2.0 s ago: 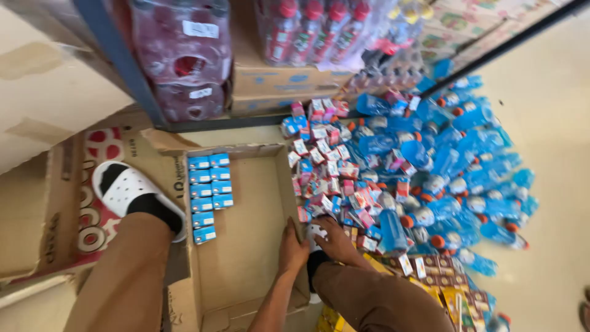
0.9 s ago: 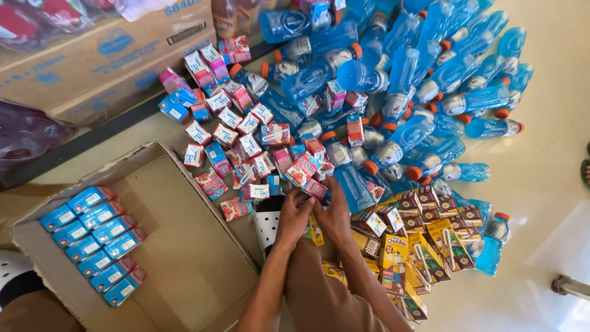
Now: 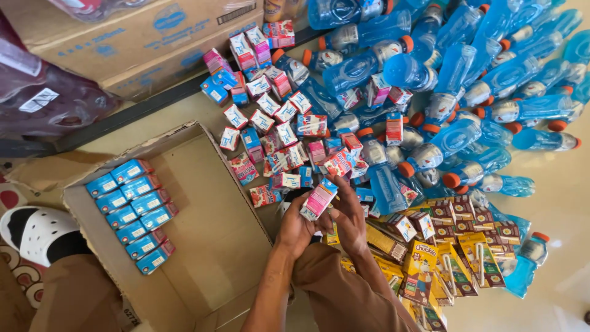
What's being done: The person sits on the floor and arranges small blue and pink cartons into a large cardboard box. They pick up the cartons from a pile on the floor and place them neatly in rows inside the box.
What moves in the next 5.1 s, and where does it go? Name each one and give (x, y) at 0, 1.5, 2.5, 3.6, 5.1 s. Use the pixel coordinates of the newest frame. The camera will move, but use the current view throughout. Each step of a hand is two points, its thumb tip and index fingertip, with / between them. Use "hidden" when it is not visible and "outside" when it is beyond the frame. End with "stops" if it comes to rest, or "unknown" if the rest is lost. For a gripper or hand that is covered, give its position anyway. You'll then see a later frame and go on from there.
small blue and pink carton: (319, 199) (215, 213) (150, 244) (160, 230) (161, 225)
left hand: (305, 195)/(326, 203) (232, 221)/(218, 196) (163, 247)/(164, 236) (157, 253)/(157, 249) (167, 227)/(162, 221)
right hand: (336, 213)/(334, 181) (237, 213)/(229, 188) (174, 245)/(158, 229) (171, 231)/(176, 223) (123, 186)/(113, 162)

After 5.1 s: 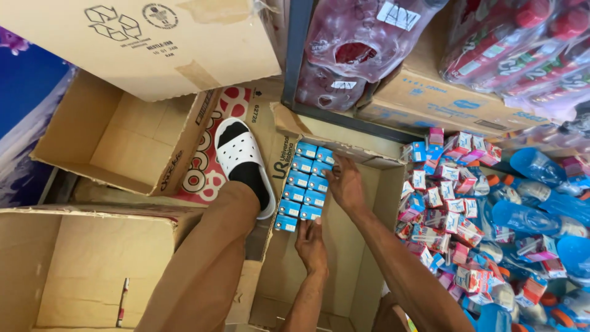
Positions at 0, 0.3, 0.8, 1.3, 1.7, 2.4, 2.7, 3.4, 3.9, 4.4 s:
small blue and pink carton: (473, 279) (473, 279) (473, 279) (473, 279) (473, 279) (471, 305) (476, 306) (448, 277) (402, 224) (358, 180)
left hand: (318, 219)/(309, 211) (317, 221)/(312, 213) (318, 223)/(311, 220) (336, 221)/(334, 229) (454, 284)/(451, 269) (482, 308)/(473, 285) (471, 296)/(478, 300) (453, 282)/(449, 274) (396, 227)/(397, 214) (352, 191)/(353, 183)
right hand: (326, 171)/(334, 152) (329, 174)/(336, 157) (339, 183)/(342, 155) (390, 214)/(395, 192) (511, 315)/(516, 305) outside/(516, 314) (505, 316)/(510, 302) (481, 284)/(480, 269) (419, 232)/(428, 216) (363, 187)/(369, 170)

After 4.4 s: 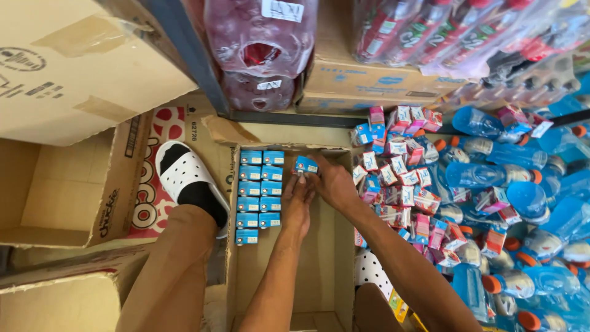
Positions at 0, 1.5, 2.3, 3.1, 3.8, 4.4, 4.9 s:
small blue and pink carton: (306, 166) (293, 160) (302, 160) stops
small blue and pink carton: (456, 233) (456, 233) (456, 233) (458, 247) (421, 261) (426, 283) (411, 269)
left hand: (301, 179)/(303, 171) (293, 179)/(292, 167) (343, 187)/(331, 170) (440, 277)/(430, 261) (433, 262)/(424, 239) (438, 258)/(432, 263) (417, 250)/(429, 276)
right hand: (307, 174)/(310, 156) (299, 189)/(297, 160) (350, 191)/(351, 170) (462, 253)/(475, 246) (453, 276)/(447, 273) (462, 271)/(450, 256) (449, 256)/(439, 263)

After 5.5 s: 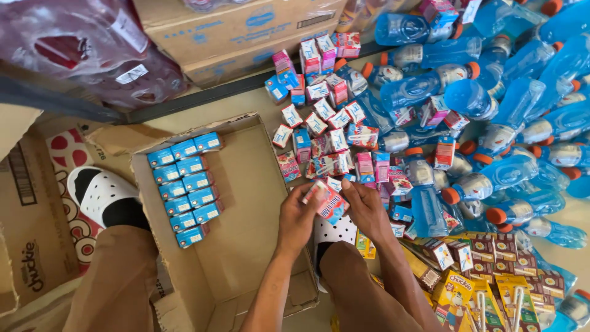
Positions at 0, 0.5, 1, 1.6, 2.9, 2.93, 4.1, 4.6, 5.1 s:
small blue and pink carton: (327, 202) (301, 204) (286, 194) (236, 165) (215, 151) (215, 151) (215, 155) stops
small blue and pink carton: (382, 167) (382, 167) (382, 167) (382, 167) (382, 167) (382, 167) (393, 164) (405, 179) (397, 185)
left hand: (318, 193)/(319, 184) (278, 180)/(303, 198) (263, 184)/(280, 189) (226, 173)/(233, 158) (227, 171)/(226, 159) (228, 172)/(227, 160) (379, 191)/(378, 181) (393, 202)/(383, 182) (386, 199)/(379, 178)
right hand: (345, 183)/(343, 203) (306, 223)/(305, 194) (291, 206)/(292, 188) (241, 175)/(237, 154) (235, 181)/(223, 150) (236, 182)/(222, 149) (388, 170)/(400, 149) (412, 185)/(423, 168) (401, 190)/(405, 171)

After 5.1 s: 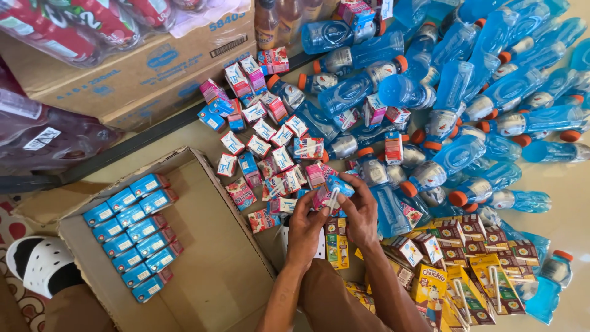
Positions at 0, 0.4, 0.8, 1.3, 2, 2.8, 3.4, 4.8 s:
small blue and pink carton: (333, 194) (320, 198) (310, 201) (279, 198) (186, 216) (168, 213) stops
small blue and pink carton: (309, 148) (309, 148) (309, 148) (309, 148) (309, 148) (309, 148) (309, 148) (320, 162)
left hand: (326, 210)/(319, 189) (311, 210)/(306, 191) (299, 213)/(299, 204) (263, 216)/(265, 198) (181, 232)/(184, 215) (180, 231)/(176, 217) (191, 230)/(190, 220) (322, 192)/(316, 176)
right hand: (340, 197)/(342, 177) (318, 206)/(327, 185) (313, 201)/(317, 183) (286, 204)/(289, 179) (189, 228)/(177, 206) (181, 227)/(168, 211) (181, 236)/(159, 209) (323, 170)/(333, 158)

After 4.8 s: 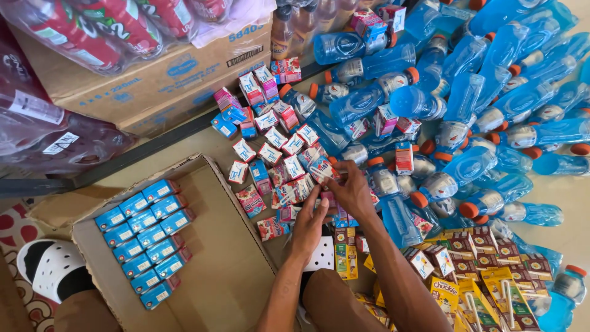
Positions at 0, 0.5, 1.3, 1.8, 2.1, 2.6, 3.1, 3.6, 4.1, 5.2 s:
small blue and pink carton: (323, 171) (316, 190) (251, 212) (197, 240) (183, 241) (185, 237) (185, 232) stops
pair of small pink cartons: (395, 123) (395, 123) (395, 123) (395, 123) (395, 123) (395, 123) (395, 123) (395, 123) (386, 117) (320, 204)
left hand: (325, 200)/(319, 184) (313, 208)/(303, 190) (237, 228)/(235, 214) (202, 249)/(201, 236) (205, 247)/(200, 238) (210, 247)/(198, 236) (206, 236)/(205, 227) (286, 215)/(291, 208) (323, 220)/(326, 213) (329, 216)/(317, 192)
right hand: (326, 179)/(335, 166) (325, 202)/(330, 169) (264, 219)/(264, 195) (204, 250)/(186, 233) (189, 248)/(169, 236) (207, 240)/(189, 227) (207, 234)/(196, 221) (393, 137)/(410, 127) (369, 131)/(393, 112) (345, 210)/(328, 195)

